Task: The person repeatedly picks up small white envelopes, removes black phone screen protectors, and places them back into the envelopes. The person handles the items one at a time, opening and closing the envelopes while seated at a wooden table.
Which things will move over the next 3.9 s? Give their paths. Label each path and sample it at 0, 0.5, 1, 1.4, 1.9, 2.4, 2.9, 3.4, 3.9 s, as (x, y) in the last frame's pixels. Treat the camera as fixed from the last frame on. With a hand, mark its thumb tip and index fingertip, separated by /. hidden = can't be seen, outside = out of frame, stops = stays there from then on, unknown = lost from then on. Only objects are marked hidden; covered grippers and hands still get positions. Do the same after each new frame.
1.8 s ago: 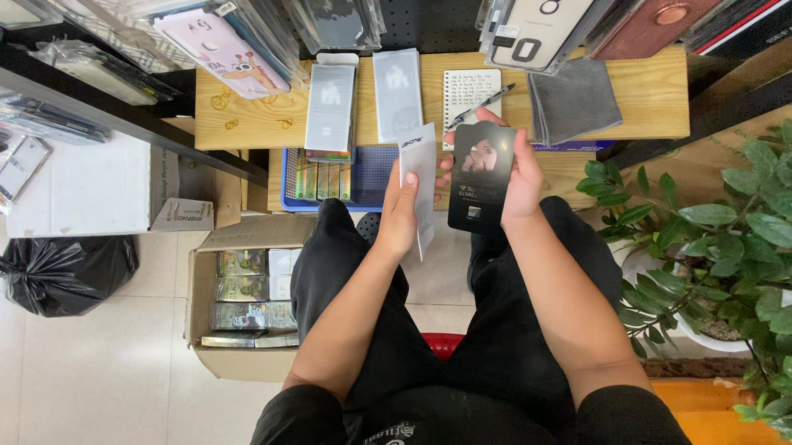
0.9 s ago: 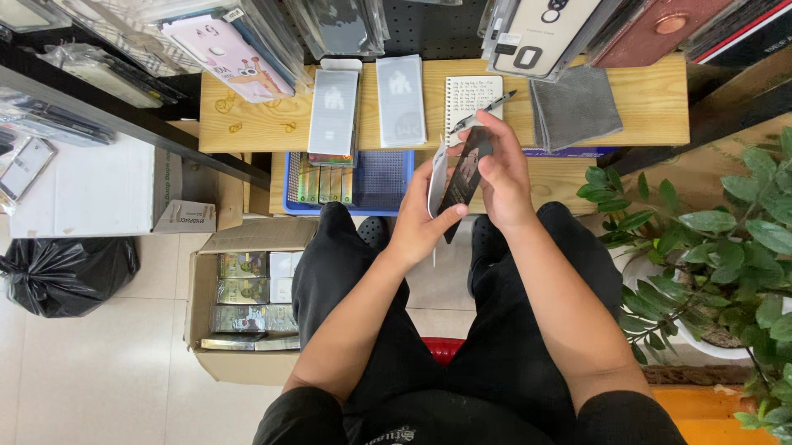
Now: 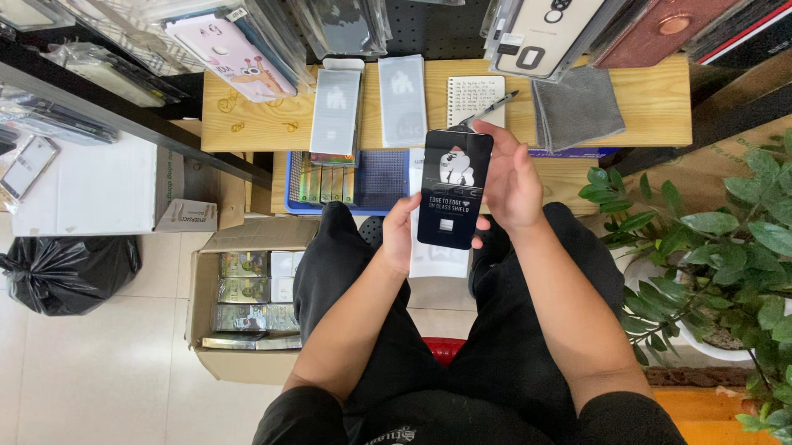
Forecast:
white paper envelope: (437, 229) (451, 226) (437, 204) (433, 221) (450, 249) (451, 250) (465, 257) (444, 230) (438, 205)
black screen protector: (453, 188) (498, 190) (491, 197) (523, 175) (528, 169) (524, 172) (507, 168) (451, 179) hidden
left hand: (424, 190)/(473, 192) (457, 197)/(477, 201) (434, 179)/(432, 169) (438, 183)/(437, 186) (471, 227)/(465, 232) (474, 227)/(467, 233) (477, 224)/(481, 226) (448, 193)/(449, 189) (444, 183)/(437, 169)
right hand: (526, 146)/(476, 125) (560, 152)/(503, 115) (524, 153)/(474, 130) (575, 128)/(514, 105) (593, 121)/(535, 100) (582, 122)/(523, 105) (561, 121)/(513, 101) (475, 165)/(444, 157) (447, 180)/(444, 152)

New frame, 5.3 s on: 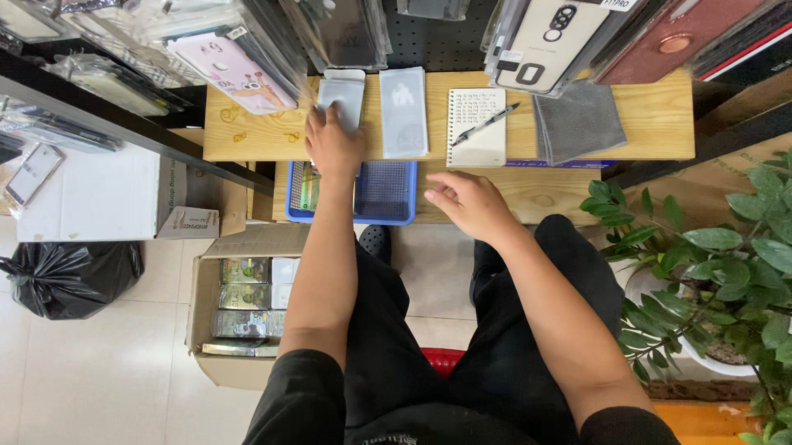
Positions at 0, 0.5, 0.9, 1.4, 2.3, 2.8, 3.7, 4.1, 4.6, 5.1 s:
white paper envelope: (403, 112) (403, 112) (403, 110) (429, 131) (443, 178) (442, 186) (462, 220) (467, 227) (476, 235) (479, 251)
black screen protector: hidden hidden hidden hidden hidden (449, 141) (476, 169) (483, 177) (499, 172) (522, 180)
left hand: (363, 130)/(335, 107) (380, 118)/(350, 96) (415, 139)/(391, 117) (419, 149)/(405, 134) (453, 194)/(448, 198) (452, 198)/(448, 195) (441, 189)/(489, 220) (446, 195)/(494, 227) (447, 203)/(501, 236) (455, 217)/(503, 258)
right hand: (431, 195)/(427, 180) (430, 201)/(426, 185) (431, 206)/(427, 190) (456, 167)/(458, 155) (450, 169)/(456, 176) (444, 182)/(447, 184) (492, 161)/(485, 152) (491, 168)/(492, 171) (531, 155)/(495, 129) (589, 138)/(529, 115)

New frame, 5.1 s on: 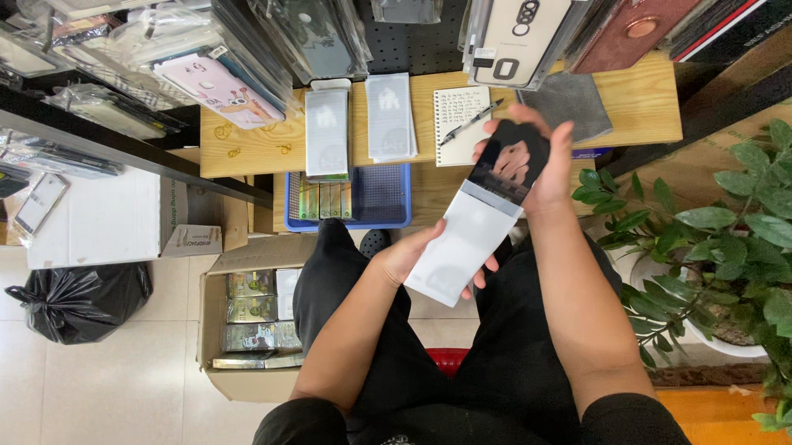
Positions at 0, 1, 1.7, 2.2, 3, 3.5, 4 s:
white paper envelope: (464, 244) (449, 219) (421, 200) (420, 201) (374, 182) (403, 190) (405, 190)
black screen protector: (506, 173) (456, 213) (423, 196) (424, 193) (379, 171) (408, 186) (410, 186)
left hand: (442, 214)/(494, 251) (421, 185)/(486, 211) (385, 180)/(454, 193) (392, 178)/(447, 185) (346, 162)/(399, 154) (372, 173)/(425, 175) (375, 166)/(424, 166)
right hand: (567, 126)/(508, 109) (503, 138)/(450, 141) (474, 163)/(483, 164) (441, 195)/(435, 136) (396, 271)/(374, 228) (428, 210)/(426, 148) (406, 227)/(393, 173)

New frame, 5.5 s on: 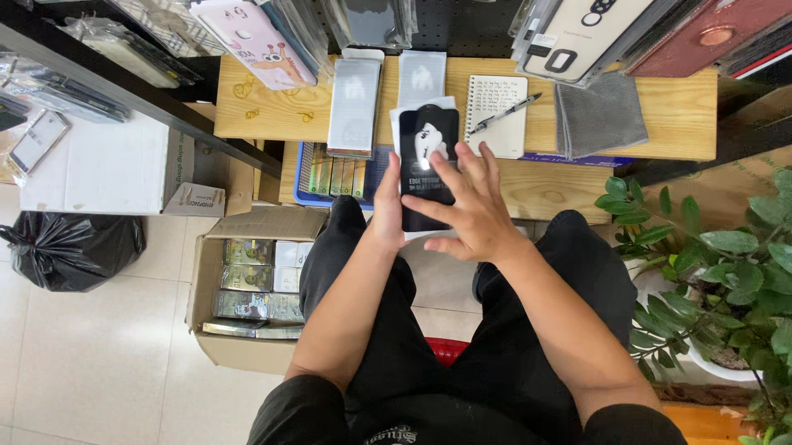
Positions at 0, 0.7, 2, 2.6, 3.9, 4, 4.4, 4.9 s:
white paper envelope: (423, 169) (435, 174) (444, 187) (432, 170) (404, 165) stops
black screen protector: (428, 167) (439, 173) (452, 186) (437, 176) (402, 154) (402, 156) (405, 157) (411, 159)
left hand: (386, 142)/(451, 144) (401, 134)/(465, 152) (421, 165)/(473, 174) (406, 146)/(462, 162) (367, 134)/(416, 118) (368, 137)/(411, 119) (369, 137)/(414, 124) (375, 140)/(434, 132)
right hand: (423, 253)/(402, 207) (429, 245)/(409, 193) (474, 189)/(481, 122) (462, 203)/(464, 134) (450, 241)/(436, 188) (449, 240)/(436, 187) (440, 244)/(426, 195) (421, 254)/(402, 212)

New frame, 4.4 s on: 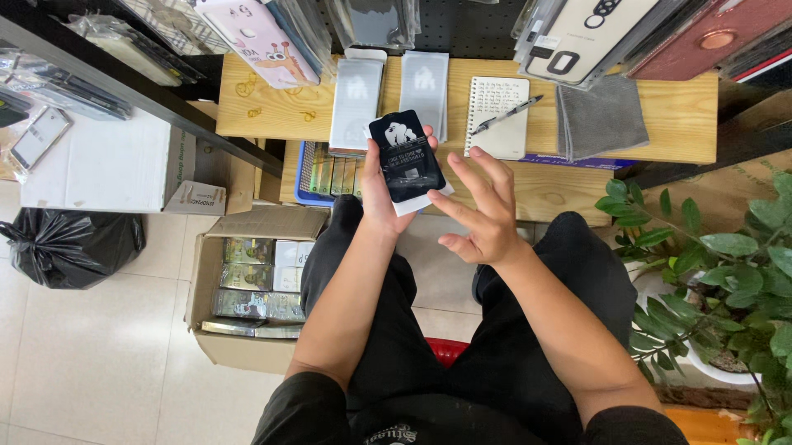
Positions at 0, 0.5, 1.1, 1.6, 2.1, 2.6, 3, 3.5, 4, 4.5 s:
white paper envelope: (408, 169) (408, 167) (403, 166) (408, 165) (430, 188) (452, 190) (467, 188) (468, 187) (423, 175) (426, 179)
black screen protector: (407, 157) (413, 160) (403, 156) (418, 162) (446, 174) (467, 180) (482, 186) (483, 184) (517, 172) (511, 175)
left hand: (371, 137)/(416, 125) (377, 140)/(436, 132) (365, 135)/(419, 125) (386, 142)/(437, 137) (425, 165)/(433, 133) (473, 206)/(451, 130) (490, 224)/(468, 142) (495, 222)/(469, 139) (431, 167)/(411, 126) (431, 168)/(418, 132)
right hand: (441, 244)/(427, 195) (422, 254)/(404, 212) (450, 238)/(433, 194) (426, 258)/(407, 216) (469, 237)/(433, 196) (498, 215)/(457, 173) (490, 188)/(490, 136) (482, 175)/(489, 120) (567, 138)/(523, 100) (563, 140)/(518, 117)

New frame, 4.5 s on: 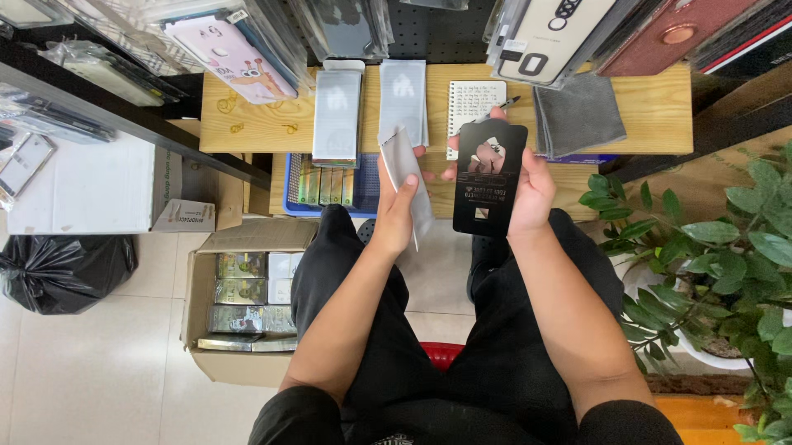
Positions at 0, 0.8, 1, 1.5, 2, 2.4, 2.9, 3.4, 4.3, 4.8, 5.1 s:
left hand: (412, 174)/(398, 140) (410, 175)/(406, 144) (411, 176)/(408, 147) stops
right hand: (537, 140)/(491, 121) (532, 140)/(496, 115) (532, 144)/(498, 114) (530, 144)/(495, 108) (530, 144)/(497, 118) (530, 145)/(495, 111) (530, 150)/(495, 111) stops

